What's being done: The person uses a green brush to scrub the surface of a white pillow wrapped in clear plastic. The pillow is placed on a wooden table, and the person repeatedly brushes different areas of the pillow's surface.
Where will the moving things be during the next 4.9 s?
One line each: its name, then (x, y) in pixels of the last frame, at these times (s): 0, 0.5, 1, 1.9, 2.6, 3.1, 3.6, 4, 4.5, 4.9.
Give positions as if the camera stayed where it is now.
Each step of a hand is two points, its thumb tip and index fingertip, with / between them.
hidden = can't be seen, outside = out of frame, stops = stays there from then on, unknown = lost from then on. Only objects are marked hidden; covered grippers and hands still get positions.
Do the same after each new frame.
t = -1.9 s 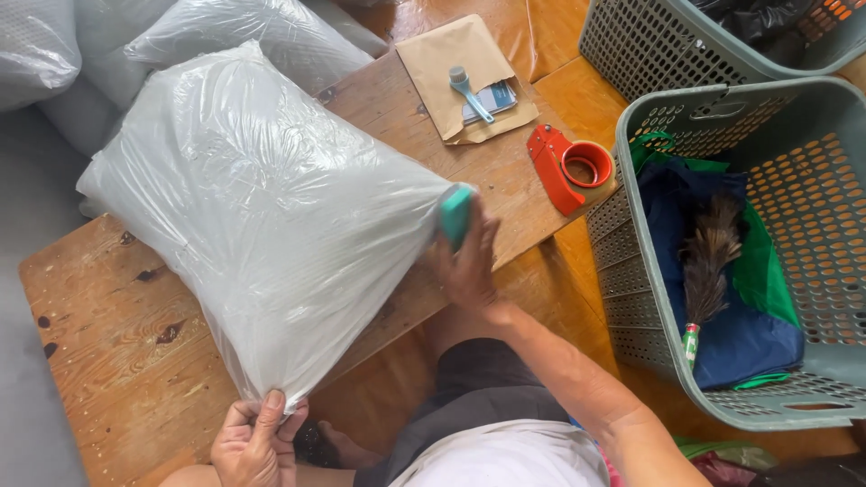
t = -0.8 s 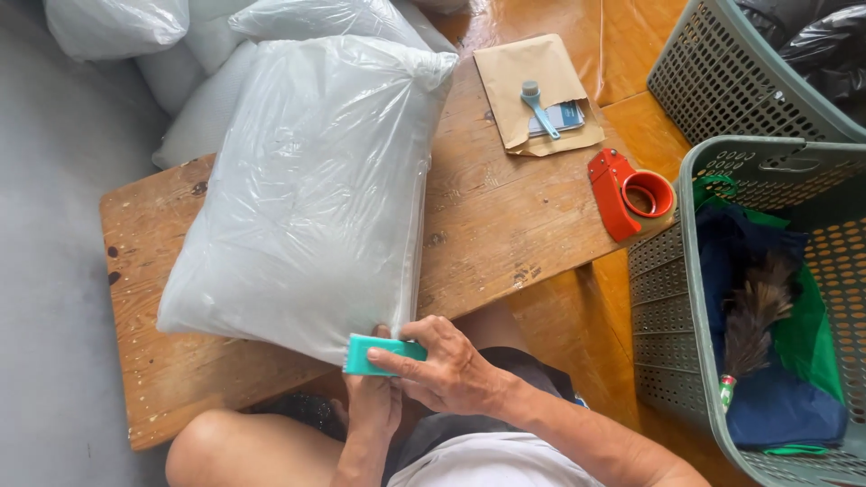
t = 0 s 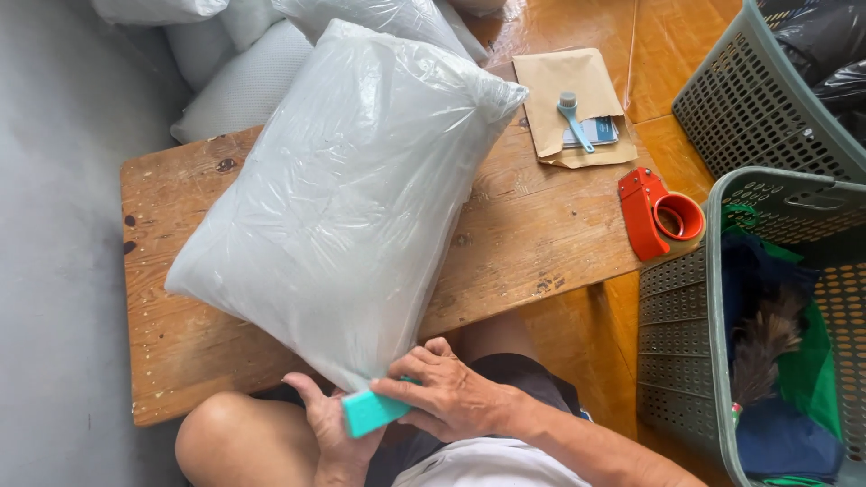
white pillow wrapped in clear plastic: (349, 196) (350, 205) (351, 205) (328, 199) (315, 196) (317, 196) (314, 196) (311, 197) (314, 199) (320, 194)
green scrub brush: (379, 407) (485, 151) (359, 428) (559, 264) (520, 288) (425, 316) (477, 202) (502, 171) (517, 193) (402, 374)
left hand: (286, 377)/(360, 339) (332, 349)/(361, 324) (295, 371)/(365, 337) (254, 324)/(294, 327) (260, 270)/(282, 275) (409, 322)/(410, 321) (383, 333)/(390, 335) (391, 333)/(408, 338) (388, 327)/(399, 328) (322, 333)/(383, 305)
right hand: (395, 411)/(375, 386) (486, 169)/(495, 137) (382, 430)/(348, 414) (553, 289)/(573, 251) (518, 316)/(533, 262) (429, 343)/(420, 317) (480, 221)/(484, 186) (498, 178)/(524, 140) (511, 199)/(536, 177) (416, 389)/(400, 354)

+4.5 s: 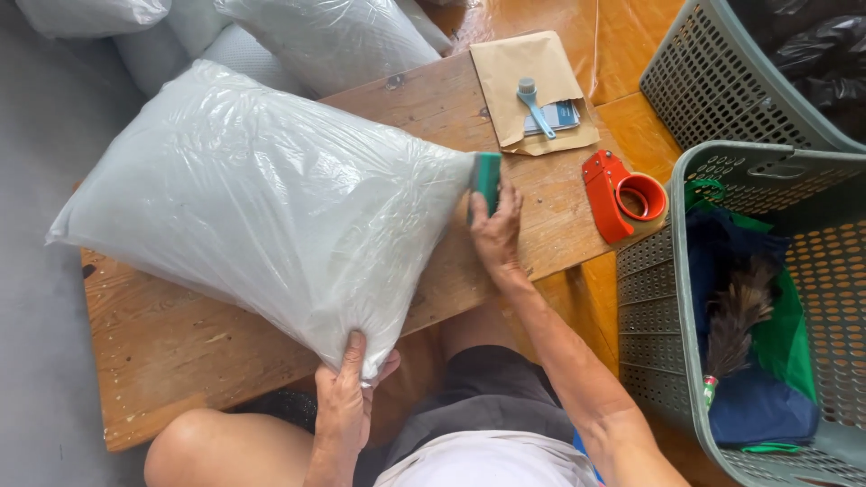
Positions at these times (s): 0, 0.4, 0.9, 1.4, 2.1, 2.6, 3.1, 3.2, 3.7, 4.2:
white pillow wrapped in clear plastic: (271, 210) (276, 204) (267, 212) (253, 218) (273, 220) (274, 211) (274, 208) (273, 209) (286, 198) (266, 206)
green scrub brush: (484, 185) (369, 382) (359, 367) (307, 334) (368, 426) (384, 353) (391, 313) (389, 296) (423, 238) (421, 224)
left hand: (358, 333)/(373, 332) (290, 345)/(355, 310) (278, 372)/(354, 326) (273, 383)/(337, 318) (283, 376)/(356, 324) (361, 338)/(363, 326) (337, 345)/(339, 329) (335, 346)/(338, 331) (368, 294)/(266, 256) (376, 317)/(315, 272)
right hand: (478, 193)/(503, 167) (386, 395)/(364, 362) (378, 382)/(341, 341) (327, 351)/(296, 309) (385, 440)/(352, 408) (397, 364)/(393, 332) (393, 332)/(391, 306) (395, 311)/(381, 298) (419, 261)/(424, 225) (420, 249)/(418, 205)

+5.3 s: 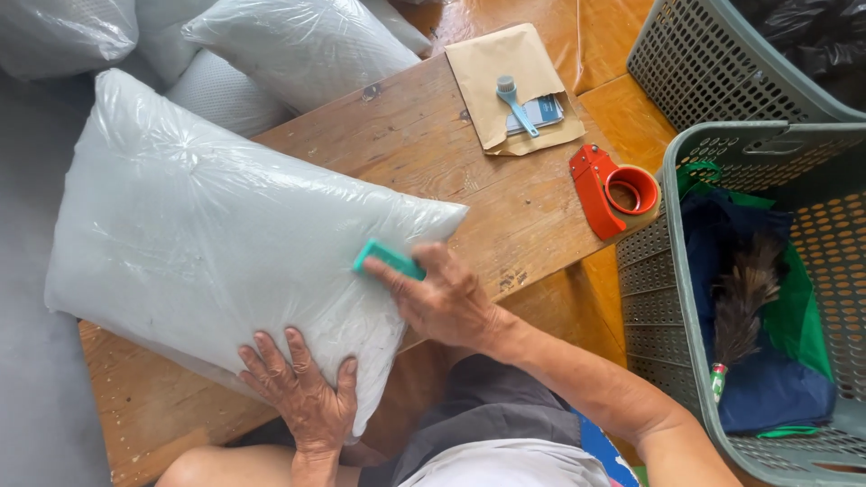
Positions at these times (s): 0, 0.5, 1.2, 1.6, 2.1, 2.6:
green scrub brush: (388, 262) (440, 195) (476, 213) (394, 332) (411, 184) (492, 245)
right hand: (399, 283)/(370, 263) (444, 203)/(435, 171) (461, 231)/(484, 211) (402, 347)/(394, 319) (431, 190)/(411, 170) (499, 256)/(499, 235)

